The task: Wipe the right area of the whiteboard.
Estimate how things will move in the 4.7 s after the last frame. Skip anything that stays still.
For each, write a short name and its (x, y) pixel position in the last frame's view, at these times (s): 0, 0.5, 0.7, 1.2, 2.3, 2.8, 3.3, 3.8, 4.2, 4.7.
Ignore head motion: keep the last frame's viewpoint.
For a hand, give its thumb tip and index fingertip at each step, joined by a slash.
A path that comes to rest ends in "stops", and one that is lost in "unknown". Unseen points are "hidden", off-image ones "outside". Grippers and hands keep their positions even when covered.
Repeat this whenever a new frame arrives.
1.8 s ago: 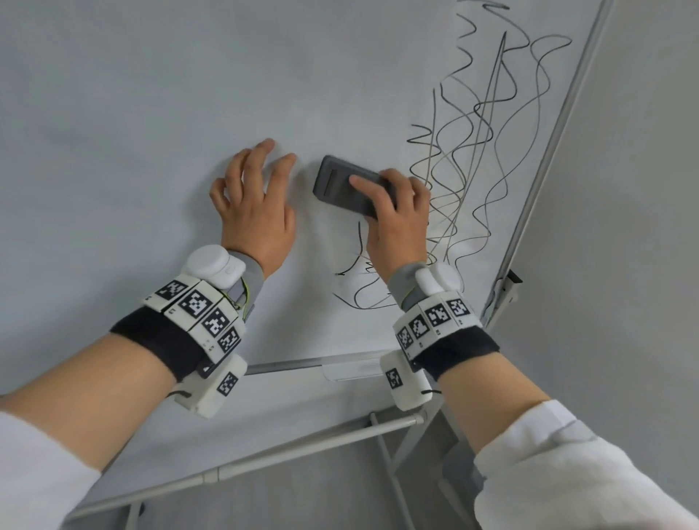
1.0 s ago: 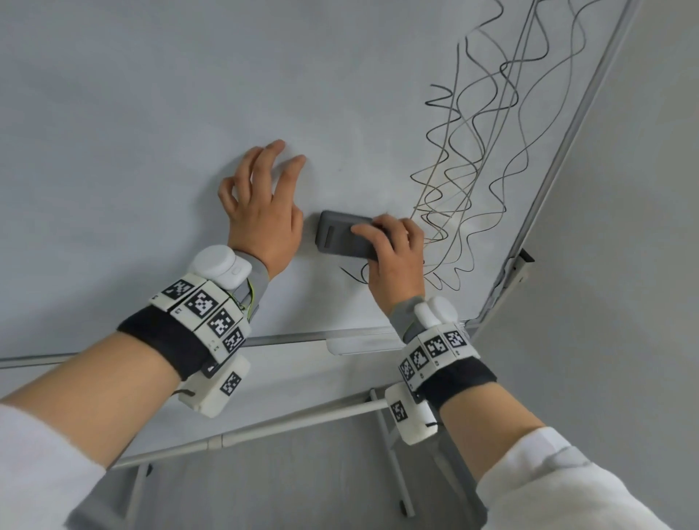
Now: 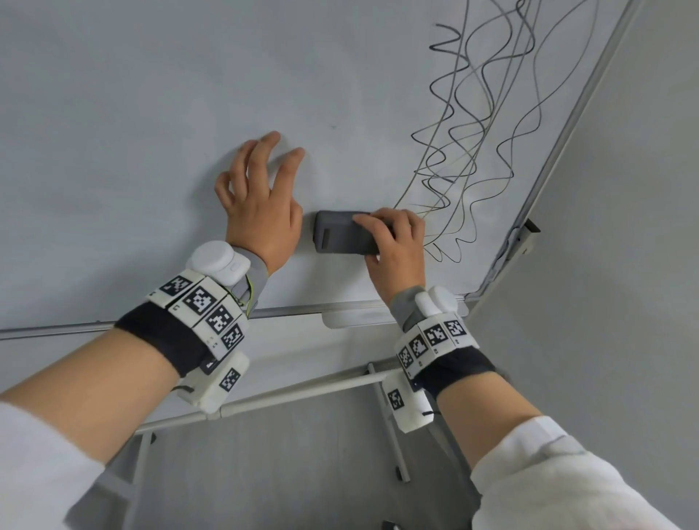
dark gray whiteboard eraser: (352, 233) (359, 221) (356, 242) (364, 236) (358, 268) (356, 231) (380, 239) (374, 257) (386, 230) (394, 237)
left hand: (279, 202)/(296, 154) (289, 207)/(302, 160) (288, 208)/(305, 163) (295, 219)/(313, 176) (290, 226)/(312, 188) (296, 226)/(316, 191) (298, 224)/(318, 188) (300, 224)/(321, 187) stops
right hand: (379, 251)/(362, 215) (382, 241)/(370, 203) (383, 256)/(366, 221) (389, 251)/(375, 215) (388, 276)/(364, 246) (380, 244)/(362, 209) (395, 259)/(394, 221) (388, 280)/(384, 242) (397, 255)/(401, 214) (402, 262)/(409, 222)

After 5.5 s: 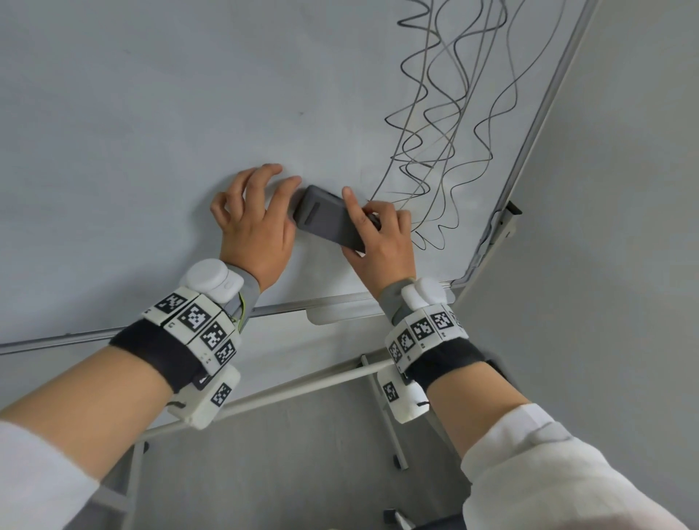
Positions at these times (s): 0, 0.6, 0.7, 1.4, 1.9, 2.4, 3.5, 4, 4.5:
dark gray whiteboard eraser: (335, 219) (406, 203) (406, 204) (358, 213) (433, 204) (394, 218) (456, 206) (415, 226) (414, 227)
left hand: (277, 215)/(294, 183) (285, 215)/(305, 179) (288, 214)/(309, 176) (298, 213)/(319, 174) (296, 210)/(315, 167) (297, 207)/(317, 164) (302, 206)/(323, 164) stops
right hand: (350, 242)/(352, 191) (392, 227)/(425, 178) (386, 229)/(428, 180) (348, 234)/(370, 182) (413, 219)/(461, 176) (377, 238)/(411, 192) (439, 224)/(482, 181) (401, 243)/(434, 202) (397, 242)/(434, 202)

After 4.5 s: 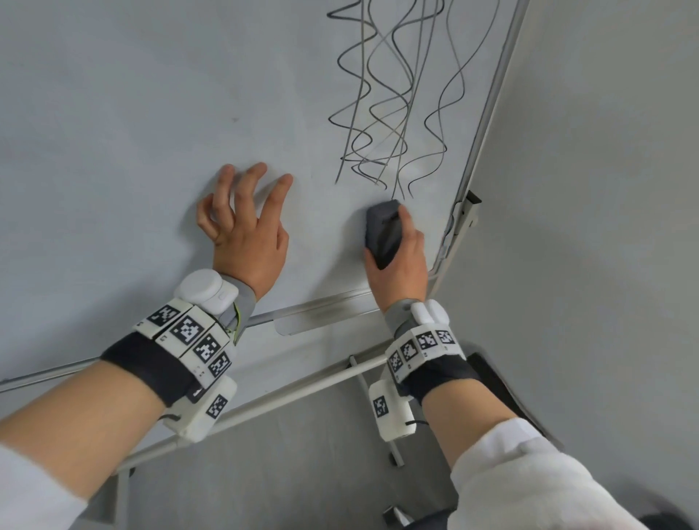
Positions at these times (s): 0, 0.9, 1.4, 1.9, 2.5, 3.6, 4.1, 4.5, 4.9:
dark gray whiteboard eraser: (383, 233) (399, 204) (382, 196) (411, 180) (396, 163) (421, 114) (430, 110) (353, 91) (373, 58)
left hand: (265, 223)/(281, 179) (258, 221)/(278, 174) (258, 211)/(275, 164) (260, 203)/(274, 151) (250, 185)/(263, 130) (250, 145)/(269, 86) (249, 128)/(262, 64) (246, 121)/(258, 54) (237, 95)/(247, 24)
right hand: (367, 249)/(402, 205) (384, 222)/(422, 173) (360, 214)/(410, 165) (386, 197)/(445, 151) (370, 186)/(426, 127) (393, 145)/(457, 74) (400, 137)/(466, 68) (337, 132)/(381, 40) (345, 96)/(406, 4)

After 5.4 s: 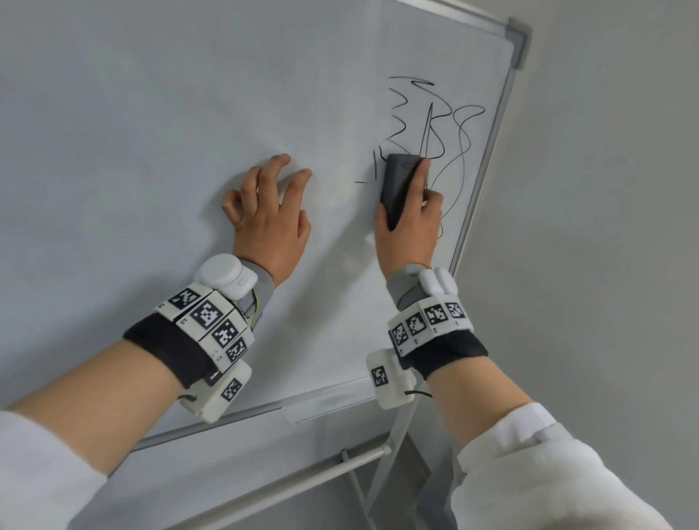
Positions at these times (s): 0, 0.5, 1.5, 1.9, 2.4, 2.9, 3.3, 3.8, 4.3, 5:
dark gray whiteboard eraser: (402, 190) (414, 177) (439, 143) (419, 121) (444, 104) (438, 99) (448, 110) (458, 122) (451, 132) (485, 112)
left hand: (292, 214)/(303, 177) (292, 204)/(303, 164) (297, 188)/(307, 146) (303, 178)/(317, 137) (301, 171)/(311, 119) (308, 172)/(308, 107) (308, 171)/(310, 106) (315, 175)/(315, 111) (311, 175)/(316, 115) (314, 174)/(318, 116)
right hand: (380, 208)/(424, 164) (392, 195)/(438, 150) (409, 159)/(448, 128) (395, 142)/(431, 101) (414, 122)/(454, 84) (410, 119)/(452, 79) (422, 127)/(462, 91) (433, 140)/(474, 107) (427, 151)/(470, 116) (465, 130)/(510, 100)

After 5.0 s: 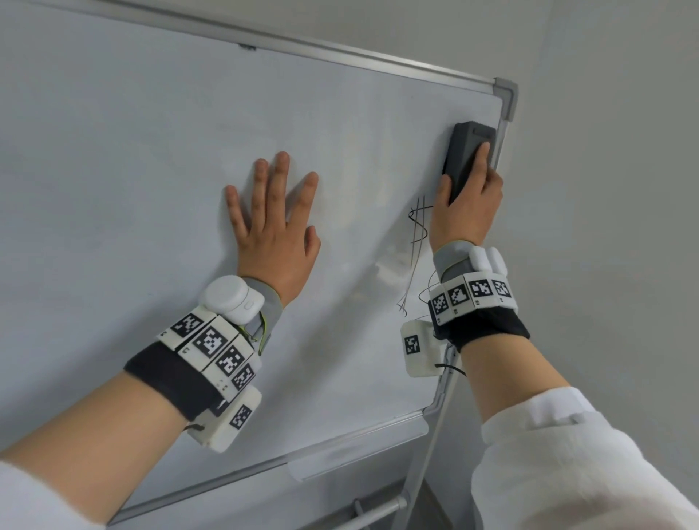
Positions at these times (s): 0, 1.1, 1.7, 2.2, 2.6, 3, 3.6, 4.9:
dark gray whiteboard eraser: (467, 161) (446, 211) (442, 234) (457, 231) (464, 226) (464, 231) (465, 221) (404, 310)
left hand: (306, 227)/(309, 175) (306, 236)/(310, 187) (317, 244)/(325, 199) (317, 244)/(327, 201) (316, 245)/(326, 202) (315, 246)/(326, 203) (316, 247)/(327, 205) (321, 291)/(334, 251)
right hand: (450, 178)/(490, 149) (425, 228)/(458, 199) (421, 249)/(453, 223) (436, 247)/(469, 220) (444, 241)/(478, 216) (446, 244)/(480, 220) (446, 241)/(477, 211) (413, 331)/(408, 294)

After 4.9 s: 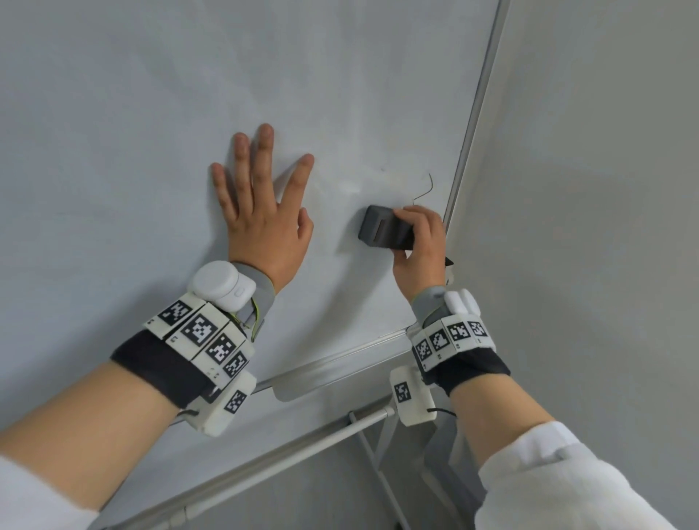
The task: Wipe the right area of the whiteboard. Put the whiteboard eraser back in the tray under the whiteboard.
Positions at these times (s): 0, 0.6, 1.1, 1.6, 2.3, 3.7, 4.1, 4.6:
dark gray whiteboard eraser: (392, 229) (402, 247) (430, 192) (406, 254) (381, 263) (376, 161) (350, 234) (349, 238)
left hand: (293, 207)/(305, 156) (296, 218)/(312, 170) (297, 226)/(314, 182) (302, 234)/(317, 192) (299, 230)/(313, 189) (295, 226)/(304, 188) (279, 233)/(298, 184) (287, 249)/(308, 198)
right hand: (402, 252)/(397, 209) (411, 269)/(406, 233) (432, 222)/(437, 179) (413, 274)/(410, 237) (387, 279)/(384, 244) (383, 189)/(387, 139) (359, 253)/(351, 209) (350, 257)/(355, 208)

